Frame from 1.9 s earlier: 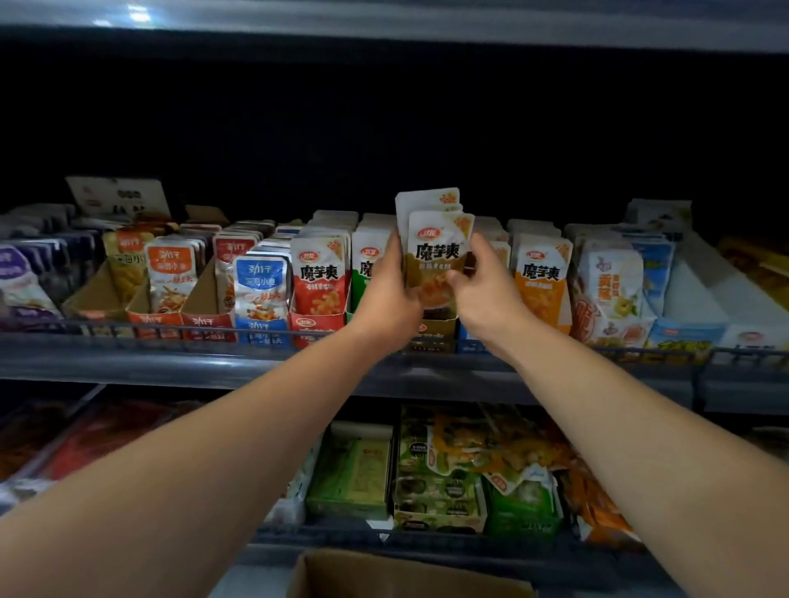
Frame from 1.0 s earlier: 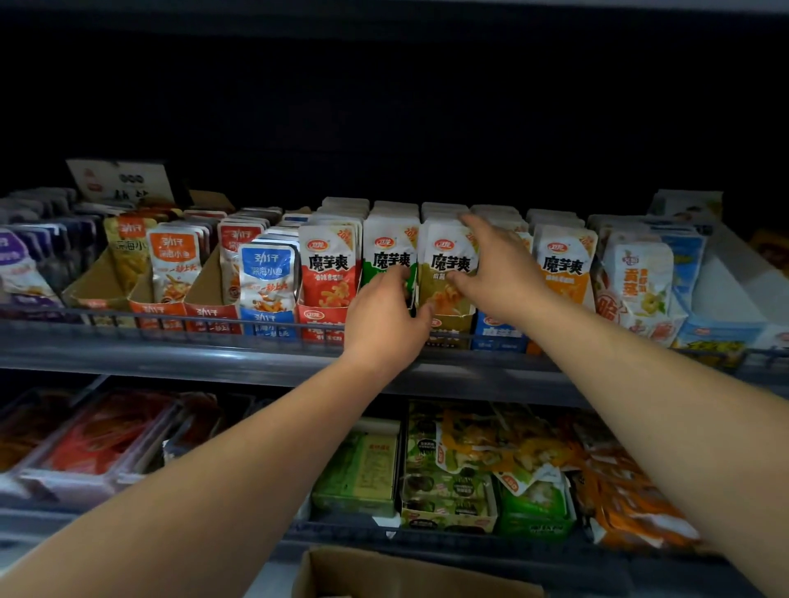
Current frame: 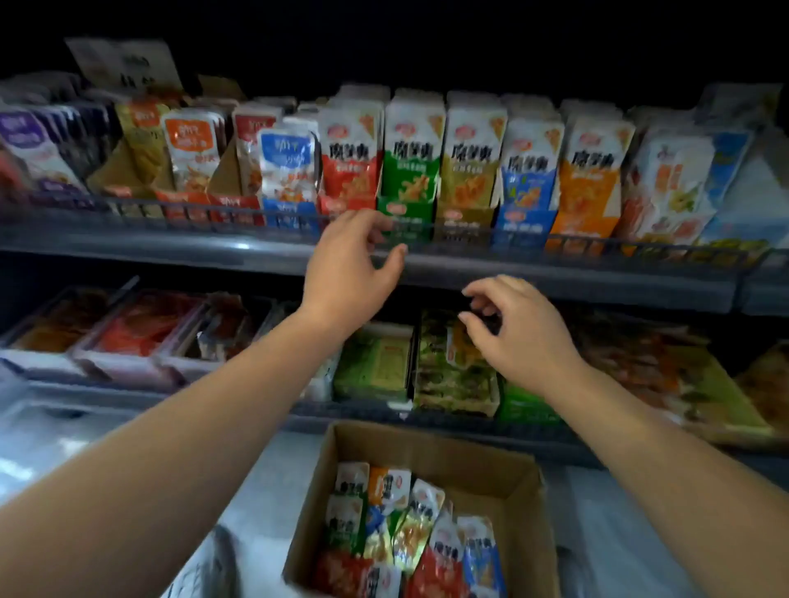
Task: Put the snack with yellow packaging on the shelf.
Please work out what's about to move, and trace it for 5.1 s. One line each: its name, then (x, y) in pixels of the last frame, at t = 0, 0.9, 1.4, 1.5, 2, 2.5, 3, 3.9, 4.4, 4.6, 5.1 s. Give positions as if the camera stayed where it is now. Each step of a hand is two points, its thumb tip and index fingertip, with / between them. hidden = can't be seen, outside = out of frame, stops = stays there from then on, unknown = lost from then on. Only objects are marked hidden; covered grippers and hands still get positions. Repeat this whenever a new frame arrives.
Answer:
orange snack packets: (387, 488) (387, 488) (387, 488) (387, 484) (404, 490) (379, 488) (378, 487) (316, 457) (316, 464) (319, 466) (333, 463)
yellow snack packet: (417, 524) (417, 524) (417, 524) (417, 524) (417, 524) (417, 524) (417, 524) (417, 524) (418, 517) (404, 525) (459, 502)
left hand: (402, 245)/(391, 229) (343, 481)/(323, 447) (341, 481)/(321, 447) (341, 480)/(321, 447) (339, 484)/(320, 446) (386, 495)/(380, 465) (389, 498)/(383, 469) (321, 466)/(316, 451) (320, 464)/(313, 450) (319, 467)/(314, 450) (332, 467)/(332, 447)
right hand: (463, 311)/(462, 290) (421, 527)/(430, 504) (403, 488)/(417, 480) (394, 491)/(407, 478) (439, 493)/(426, 477) (420, 463)/(398, 466) (421, 453)/(410, 456) (448, 527)/(446, 508) (432, 549)/(432, 528) (409, 560)/(400, 521) (413, 558)/(409, 518)

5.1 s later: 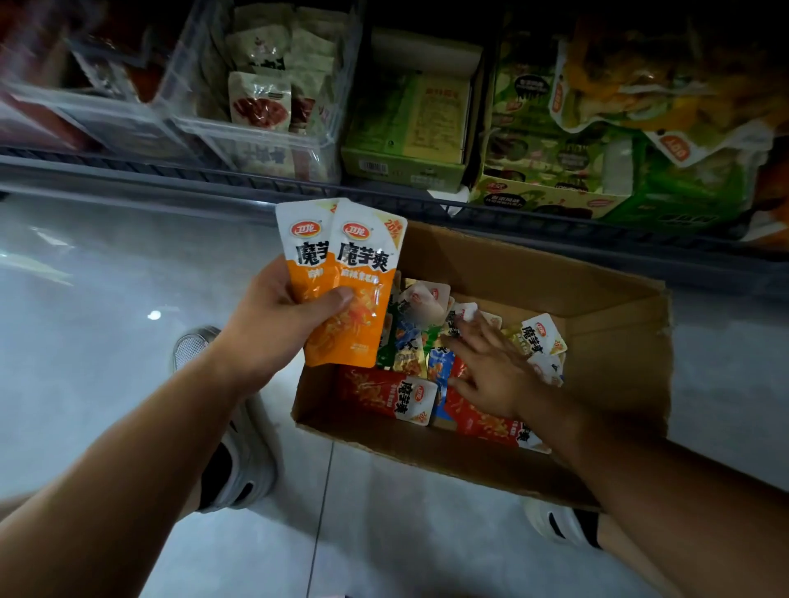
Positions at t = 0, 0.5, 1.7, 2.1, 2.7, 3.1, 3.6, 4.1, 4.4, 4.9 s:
orange snack packets: (348, 284) (332, 280) (333, 282) (313, 279) (322, 281) (322, 280) (325, 286) (326, 289) (325, 289) (329, 283)
pair of yellow snack packets: hidden hidden hidden hidden hidden (427, 340) (429, 335) (395, 324) (392, 338) (388, 343)
green snack packet: hidden hidden (452, 342) (472, 327) stops
left hand: (346, 290)/(344, 259) (329, 288)/(325, 256) (333, 287)/(329, 258) (313, 283)/(309, 254) (321, 287)/(315, 256) (321, 283)/(315, 255) (326, 289)/(319, 260) (327, 290)/(316, 258) (327, 290)/(318, 258) (330, 289)/(323, 257)
right hand: (449, 377)/(445, 335) (408, 371)/(404, 327) (455, 374)/(456, 351) (394, 400)/(383, 358) (380, 390)/(367, 347) (430, 399)/(421, 361) (446, 397)/(433, 353) (405, 383)/(381, 342) (409, 373)/(405, 329) (480, 334)/(469, 320)

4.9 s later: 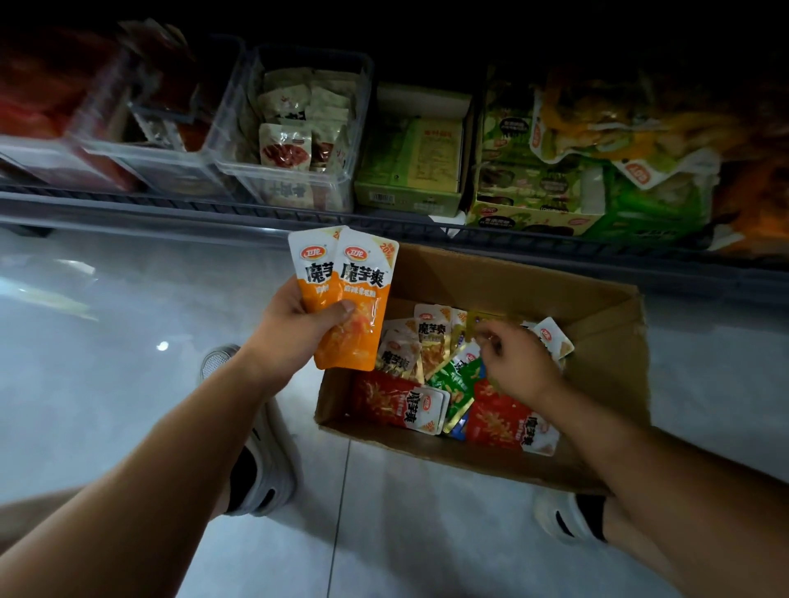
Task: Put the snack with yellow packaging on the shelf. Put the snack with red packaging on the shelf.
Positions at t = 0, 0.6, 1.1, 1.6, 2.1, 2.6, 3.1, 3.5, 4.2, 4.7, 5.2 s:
orange snack packets: (346, 297) outside hidden hidden outside outside outside hidden hidden hidden hidden
yellow snack packet: (547, 340) (547, 340) (547, 340) (547, 340) (547, 340) (547, 340) (547, 340) (547, 340) (519, 349) (511, 334) (339, 289)
left hand: (349, 301)/(341, 275) outside unknown
right hand: (481, 341)/(470, 329) outside unknown

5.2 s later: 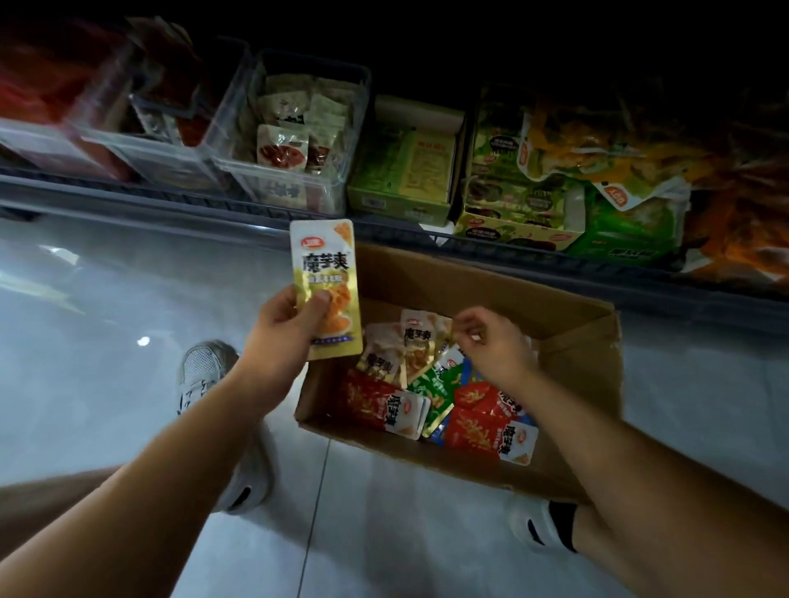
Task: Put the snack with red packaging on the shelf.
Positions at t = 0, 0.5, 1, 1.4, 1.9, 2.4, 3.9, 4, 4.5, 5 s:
yellow snack packet: (327, 289) (324, 293) (321, 298) (327, 295) (335, 303) (241, 271) (284, 254) (316, 259) (366, 308) (364, 296)
yellow snack packet: (418, 343) (415, 336) (413, 337) (418, 338) (401, 303) (286, 277) (326, 269) (356, 275) (393, 292) (385, 286)
pair of yellow snack packets: (382, 353) (382, 353) (382, 353) (382, 353) (382, 353) (382, 353) (449, 331) (450, 324) (429, 318) (418, 310)
left hand: (325, 294)/(335, 290) (315, 297)/(325, 290) (316, 300)/(328, 292) (320, 295)/(332, 289) (331, 300)/(347, 299) (290, 303)/(286, 284) (329, 296)/(325, 275) (354, 306)/(355, 284) (410, 353)/(412, 314) (404, 342)/(400, 305)
right hand: (453, 336)/(453, 319) (406, 354)/(427, 315) (402, 356)/(420, 318) (427, 348)/(424, 309) (419, 300)/(415, 272) (413, 371)/(409, 346) (473, 319)/(473, 303) (479, 310)/(477, 291) (463, 304)/(465, 281) (472, 280)/(473, 246)

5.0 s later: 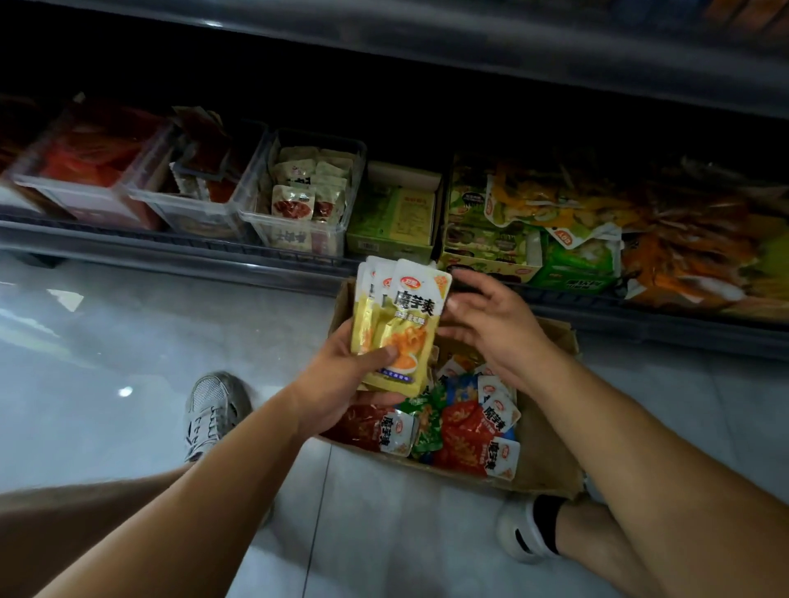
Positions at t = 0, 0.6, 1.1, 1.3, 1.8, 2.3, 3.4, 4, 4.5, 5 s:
yellow snack packet: (365, 314) (310, 308) (325, 306) (326, 305) (326, 306) (327, 303) (406, 279) (597, 19) outside outside
yellow snack packet: (381, 308) (321, 308) (335, 306) (336, 307) (335, 308) (337, 304) (434, 279) (614, 35) outside outside
pair of yellow snack packets: (408, 328) (353, 311) (362, 314) (363, 316) (362, 317) (362, 314) (453, 288) (639, 51) outside outside
yellow snack packet: hidden hidden hidden hidden (431, 385) (436, 349) (483, 301) (667, 45) outside outside
left hand: (397, 352)/(393, 324) (349, 335)/(345, 309) (352, 337)/(346, 312) (353, 337)/(346, 312) (352, 338)/(346, 313) (353, 336)/(346, 313) (443, 339)/(430, 295) (661, 88)/(631, 32) outside outside
right hand: (450, 302)/(450, 276) (456, 384)/(457, 351) (447, 375)/(446, 372) (452, 376)/(449, 372) (444, 380)/(438, 380) (455, 331)/(446, 333) (516, 223)/(544, 180) (656, 80)/(649, 28) outside outside

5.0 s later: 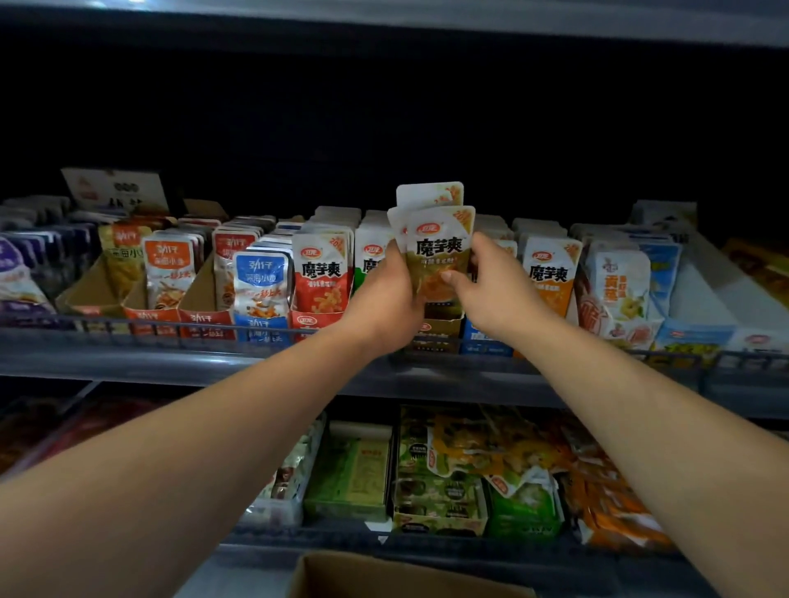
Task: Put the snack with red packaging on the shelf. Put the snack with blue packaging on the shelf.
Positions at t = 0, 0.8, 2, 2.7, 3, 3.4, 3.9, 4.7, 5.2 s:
yellow snack packet: (433, 247) (438, 277) (434, 301) hidden hidden hidden hidden hidden hidden
yellow snack packet: (435, 249) (438, 280) (434, 301) hidden hidden hidden hidden hidden hidden
pair of yellow snack packets: (436, 252) (438, 281) (434, 301) hidden hidden hidden hidden hidden hidden
yellow snack packet: (439, 254) (438, 282) (434, 301) hidden hidden hidden hidden hidden hidden
red snack packet: outside outside outside outside outside outside outside outside (298, 575)
left hand: (422, 295)/(407, 246) (430, 303)/(401, 269) (327, 525)/(320, 519) outside/(305, 593) outside/(304, 592) outside outside/(305, 591) outside/(328, 596) outside/(307, 595)
right hand: (442, 268)/(447, 242) (438, 287)/(461, 220) (429, 590)/(428, 566) outside outside outside/(393, 594) outside outside outside

